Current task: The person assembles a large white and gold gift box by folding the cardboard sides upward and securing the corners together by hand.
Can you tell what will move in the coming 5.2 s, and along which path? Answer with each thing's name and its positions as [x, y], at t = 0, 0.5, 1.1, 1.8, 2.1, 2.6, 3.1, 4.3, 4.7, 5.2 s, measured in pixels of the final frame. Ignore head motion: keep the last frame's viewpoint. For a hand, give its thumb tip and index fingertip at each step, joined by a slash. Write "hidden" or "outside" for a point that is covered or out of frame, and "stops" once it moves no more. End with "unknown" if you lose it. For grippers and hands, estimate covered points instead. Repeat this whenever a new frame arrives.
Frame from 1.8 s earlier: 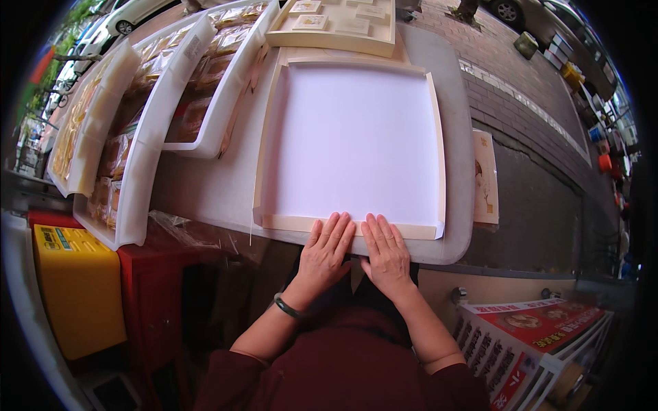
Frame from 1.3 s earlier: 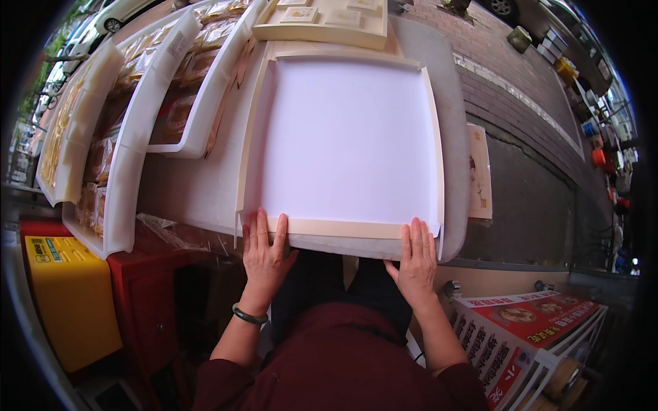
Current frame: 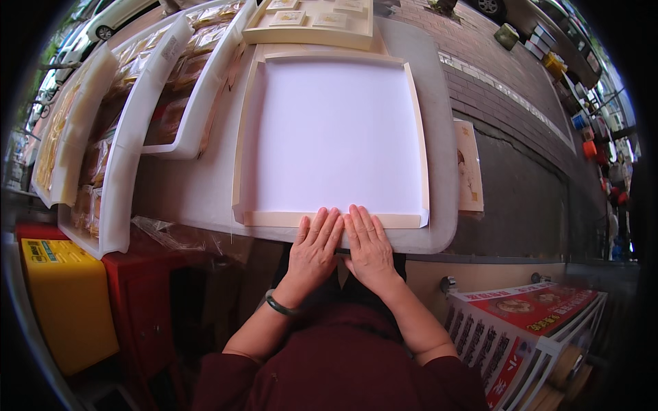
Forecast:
large white and gold cardboard gift box: [333, 135] [334, 138] [333, 137] [336, 150] [337, 151] [338, 151] [341, 155] [346, 146] stops
left hand: [334, 254]/[341, 218] [283, 248]/[278, 214] [329, 252]/[321, 217] [284, 242]/[285, 228] [283, 243]/[285, 230] [284, 243]/[286, 230] [286, 249]/[290, 228] [279, 221]/[278, 218] [282, 219]/[271, 219] [291, 215]/[269, 221]
right hand: [347, 252]/[347, 213] [386, 252]/[400, 215] [345, 256]/[360, 218] [382, 250]/[390, 236] [385, 250]/[391, 236] [386, 251]/[391, 236] [392, 253]/[396, 236] [402, 231]/[408, 228] [400, 229]/[407, 229] [397, 224]/[409, 227]

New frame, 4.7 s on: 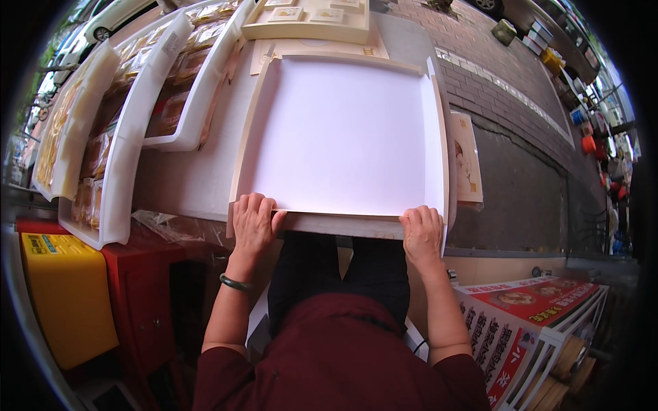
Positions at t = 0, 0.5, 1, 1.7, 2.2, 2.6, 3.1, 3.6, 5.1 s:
left hand: [283, 208]/[271, 208] [291, 204]/[269, 211] [335, 218]/[314, 216] [317, 209]/[298, 216] [304, 206]/[287, 211] [341, 233]/[332, 197] [289, 241]/[277, 200] [307, 248]/[307, 206] [284, 227]/[261, 193]
right hand: [400, 217]/[407, 218] [397, 212]/[409, 216] [357, 224]/[367, 217] [361, 217]/[379, 221] [373, 217]/[392, 217] [336, 234]/[335, 203] [388, 246]/[415, 206] [378, 253]/[397, 213] [393, 238]/[418, 203]

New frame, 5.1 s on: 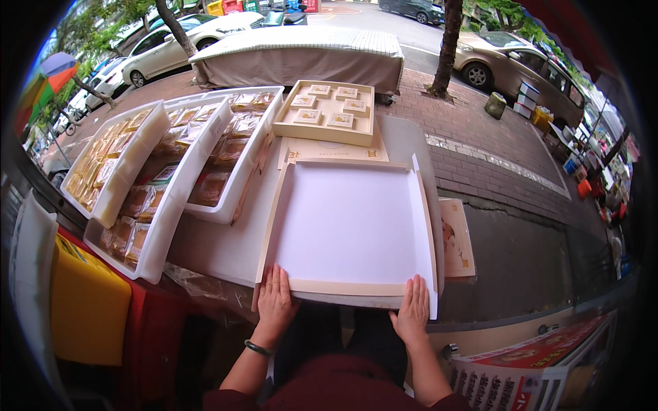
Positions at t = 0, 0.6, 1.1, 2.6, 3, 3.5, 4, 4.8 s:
large white and gold cardboard gift box: [347, 224] [350, 229] [364, 252] [372, 237] [364, 238] stops
left hand: [297, 300]/[281, 268] [335, 302]/[338, 286] [298, 298]/[296, 280] [343, 312]/[349, 296] [325, 303]/[327, 300] [327, 295]/[321, 294] [312, 309]/[318, 295] [312, 287]/[303, 287]
right hand: [391, 311]/[411, 279] [427, 284]/[425, 281] [370, 341]/[367, 324] [363, 328]/[359, 324] [391, 312]/[392, 306] [389, 302]/[397, 301] [399, 317]/[399, 303] [404, 296]/[410, 296]

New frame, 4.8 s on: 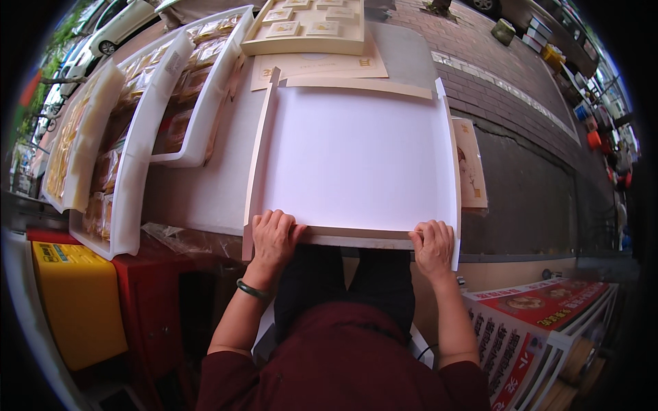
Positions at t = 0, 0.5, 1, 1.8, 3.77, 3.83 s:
left hand: [302, 224]/[292, 226] [322, 240]/[314, 234] [331, 241]/[319, 237] [325, 227]/[301, 230] [303, 248]/[303, 220] [308, 251]/[303, 218]
right hand: [410, 232]/[418, 233] [379, 245]/[388, 234] [358, 241]/[370, 237] [384, 232]/[411, 235] [397, 254]/[415, 221] [393, 255]/[413, 220]

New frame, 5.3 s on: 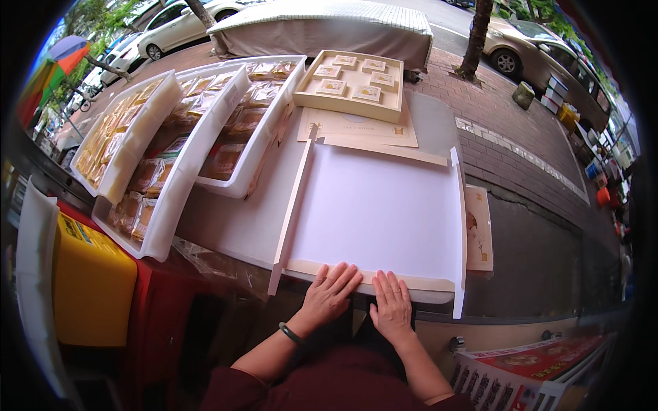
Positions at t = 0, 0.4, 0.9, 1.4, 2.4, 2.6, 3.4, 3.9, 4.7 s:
left hand: [344, 299]/[357, 273] [316, 298]/[324, 271] [311, 297]/[320, 270] [325, 298]/[328, 265] [345, 298]/[357, 265] [321, 292]/[323, 257] [339, 299]/[344, 261] [332, 294]/[341, 260] [354, 303]/[363, 267]

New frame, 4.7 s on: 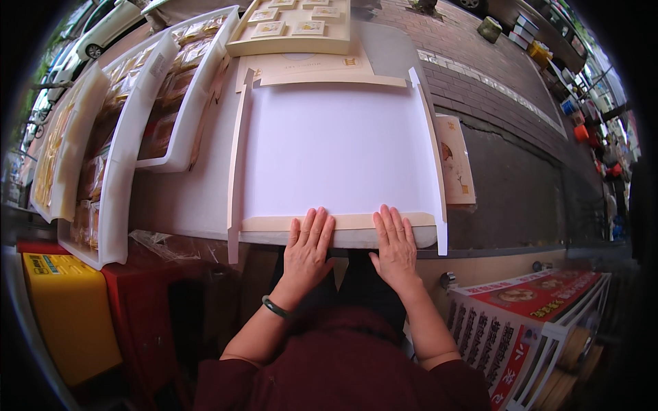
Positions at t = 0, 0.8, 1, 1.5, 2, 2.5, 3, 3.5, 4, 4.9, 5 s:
large white and gold cardboard gift box: [335, 150] [327, 145] [327, 148] [327, 158] [328, 170] [329, 169] [331, 175] [332, 176] stops
left hand: [328, 257]/[328, 216] [283, 240]/[268, 208] [279, 242]/[278, 223] [237, 238]/[232, 232] [234, 235]/[226, 213] [240, 230]/[233, 209] [240, 230]/[233, 211] [245, 236]/[243, 226] [253, 233]/[248, 226] [257, 238]/[250, 224] [257, 238]/[251, 224]
right hand: [374, 251]/[377, 213] [381, 239]/[390, 209] [386, 239]/[387, 221] [388, 243]/[387, 242] [390, 251]/[389, 256] [384, 251]/[384, 251] [336, 275]/[325, 270] [341, 281]/[328, 273] [342, 280]/[326, 274] [338, 282]/[324, 275] [335, 283]/[321, 274]

